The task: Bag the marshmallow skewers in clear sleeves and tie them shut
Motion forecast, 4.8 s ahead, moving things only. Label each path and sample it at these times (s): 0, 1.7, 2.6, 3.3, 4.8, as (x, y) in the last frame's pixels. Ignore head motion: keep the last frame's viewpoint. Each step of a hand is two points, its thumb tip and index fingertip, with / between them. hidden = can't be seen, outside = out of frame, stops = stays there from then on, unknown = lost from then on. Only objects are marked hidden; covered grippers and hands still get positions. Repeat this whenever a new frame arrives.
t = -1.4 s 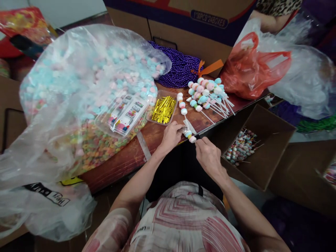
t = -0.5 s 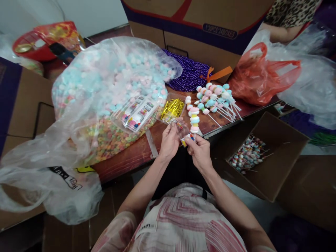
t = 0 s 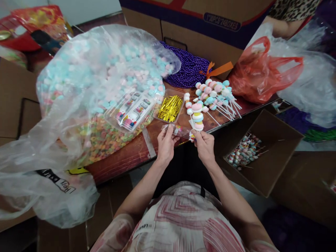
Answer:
marshmallow skewer: (198, 120) (206, 126) (191, 136) (187, 136) (177, 126)
clear printed sleeve: (180, 132) (173, 122) (169, 123) (171, 125) (172, 119)
left hand: (174, 124)/(173, 127) (163, 115)/(162, 119) (161, 113)/(160, 117) (160, 114)/(161, 119) (181, 125)/(183, 129)
right hand: (192, 130)/(194, 141) (201, 137)/(196, 138) (202, 145)/(200, 150) (197, 144)/(195, 150) (183, 136)/(183, 144)

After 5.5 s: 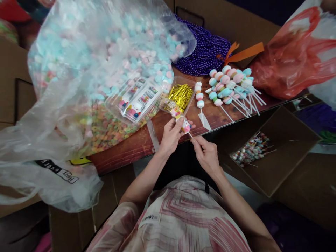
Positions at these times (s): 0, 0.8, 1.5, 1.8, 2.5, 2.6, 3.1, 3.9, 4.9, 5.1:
marshmallow skewer: (180, 119) (168, 118) (153, 108) (160, 104) (181, 109) (181, 109) (188, 113) (189, 115) hidden hidden
clear printed sleeve: (176, 114) (168, 118) (153, 107) (160, 102) (181, 107) (182, 107) (189, 111) (190, 113) hidden hidden
gold twist tie: hidden hidden hidden hidden (169, 121) (168, 119) (173, 123) (183, 131) hidden hidden
left hand: (186, 116)/(186, 120) (178, 123)/(182, 123) (158, 115)/(160, 117) (161, 114)/(162, 118) (176, 121)/(173, 124) (175, 119)/(174, 125) (179, 123)/(180, 125) (179, 122)/(188, 126) (142, 104)/(141, 96) (138, 97)/(137, 100)
right hand: (192, 140)/(190, 146) (181, 134)/(181, 139) (181, 104)/(178, 108) (186, 99)/(182, 101) (177, 123)/(179, 126) (179, 123)/(180, 128) (183, 124)/(181, 122) (191, 128)/(188, 132) (260, 143)/(256, 149) (236, 137)/(239, 137)

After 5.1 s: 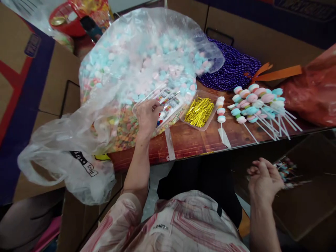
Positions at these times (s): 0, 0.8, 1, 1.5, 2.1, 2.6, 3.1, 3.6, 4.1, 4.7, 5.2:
marshmallow skewer: (222, 115) (222, 115) (222, 115) (222, 115) (222, 115) (222, 115) (223, 116) (230, 120) (228, 141) (222, 145) (211, 140)
clear printed sleeve: (163, 109) (208, 133) (208, 140) (212, 151) (202, 140) (197, 141) (201, 133) (195, 126) (195, 125) (199, 130) (200, 129)
left hand: (161, 107)/(161, 109) (206, 130)/(205, 126) (209, 131)/(208, 128) (205, 137)/(215, 144) (210, 139)/(207, 148) (201, 136)/(197, 139) (197, 127)/(192, 128) (190, 117)/(187, 119) (190, 116)/(188, 119) (201, 120)/(194, 122) (209, 129)/(203, 126)
right hand: (259, 161)/(262, 161) (203, 142)/(201, 138) (213, 141)/(211, 147) (218, 150)/(223, 160) (218, 145)/(214, 154) (213, 144)/(213, 151) (219, 132)/(220, 144) (236, 132)/(231, 136) (245, 158)/(240, 158) (240, 160)/(236, 160) (228, 157)/(222, 157)

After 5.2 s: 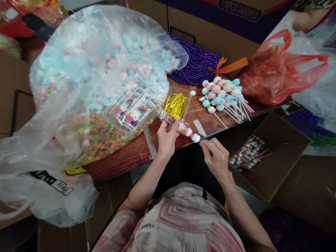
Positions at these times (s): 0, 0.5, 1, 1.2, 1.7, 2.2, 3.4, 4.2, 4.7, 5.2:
marshmallow skewer: (188, 132) (184, 131) (179, 125) (176, 123) (172, 122) (168, 127) (154, 111) (177, 116) (179, 121) (182, 121)
clear printed sleeve: (173, 122) (173, 120) (175, 120) (173, 120) (170, 120) (169, 127) (157, 110) (179, 115) (182, 119) (184, 119)
gold twist tie: hidden hidden hidden hidden hidden hidden hidden (171, 127) (176, 138) hidden
left hand: (180, 120)/(177, 119) (183, 123)/(181, 123) (185, 127)/(186, 127) (182, 125)/(182, 126) (180, 126)/(182, 127) (183, 133)/(188, 133) (156, 123)/(159, 128) (177, 132)/(171, 132) (178, 133)/(175, 137) (178, 132)/(178, 132)
right hand: (201, 144)/(197, 144) (195, 142)/(192, 145) (191, 138)/(190, 145) (187, 138)/(187, 146) (188, 140)/(185, 144) (188, 141)/(186, 149) (184, 115)/(180, 116) (179, 133)/(179, 135) (179, 135)/(181, 138) (180, 132)/(179, 135)

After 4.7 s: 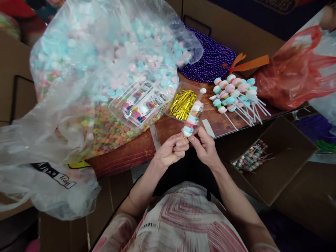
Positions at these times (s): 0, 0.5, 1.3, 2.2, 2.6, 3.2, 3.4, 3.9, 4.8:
marshmallow skewer: (192, 121) (194, 121) (199, 136) (262, 151) hidden hidden hidden hidden hidden
clear printed sleeve: (193, 119) (195, 119) (199, 135) (263, 150) hidden hidden hidden hidden hidden
small white marshmallow: (203, 90) (203, 90) (203, 90) (203, 90) (206, 92) (213, 95) (210, 106) (208, 109) (184, 122)
marshmallow skewer: (220, 106) (220, 106) (220, 106) (220, 106) (220, 106) (219, 112) (223, 123) (220, 127) (214, 131)
clear tray of gold twist ties: (183, 104) (183, 104) (183, 104) (183, 104) (183, 104) (183, 104) (178, 114) (179, 112) (187, 105)
left hand: (188, 133)/(185, 137) (188, 132)/(187, 131) (186, 129)/(195, 145) (253, 159)/(249, 169) (206, 91)/(211, 90) (216, 94)/(217, 93) (212, 104)/(215, 102) (209, 112)/(212, 110) (186, 120)/(186, 118)
right hand: (189, 135)/(191, 139) (190, 132)/(188, 135) (204, 136)/(201, 140) (252, 170)/(244, 173) (235, 137)/(232, 133) (230, 121)/(224, 122) (233, 130)/(228, 131) (229, 137)/(224, 138) (224, 140)/(219, 141)

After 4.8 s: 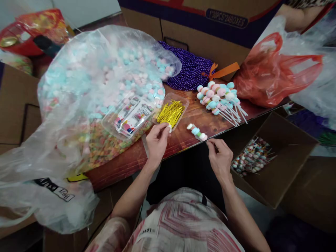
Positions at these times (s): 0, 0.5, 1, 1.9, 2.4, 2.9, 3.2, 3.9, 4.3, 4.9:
small white marshmallow: (170, 128) (166, 113) (176, 129) (177, 128) (170, 130) stops
marshmallow skewer: (200, 134) (195, 135) (189, 136) (183, 137) (178, 134) (182, 133) (181, 134) (178, 136) stops
clear printed sleeve: hidden hidden hidden hidden hidden (135, 114) (135, 113) (176, 142) (170, 143) (165, 142)
clear tray of gold twist ties: (171, 113) (178, 102) stops
left hand: (169, 127)/(170, 125) (165, 112)/(165, 112) (175, 126)/(177, 125) (177, 129)/(180, 125) (171, 133)/(174, 124) (134, 117)/(133, 113) (125, 109)/(129, 112) (178, 137)/(177, 136) (170, 139)/(172, 141) (163, 137)/(164, 140)
right hand: (209, 142)/(206, 143) (205, 142)/(202, 144) (200, 142)/(197, 144) (190, 143)/(188, 147) (188, 137)/(186, 141) (192, 135)/(192, 134) (192, 138)/(190, 137) (180, 143)/(181, 146) (182, 144)/(185, 153) (179, 143)/(181, 156)

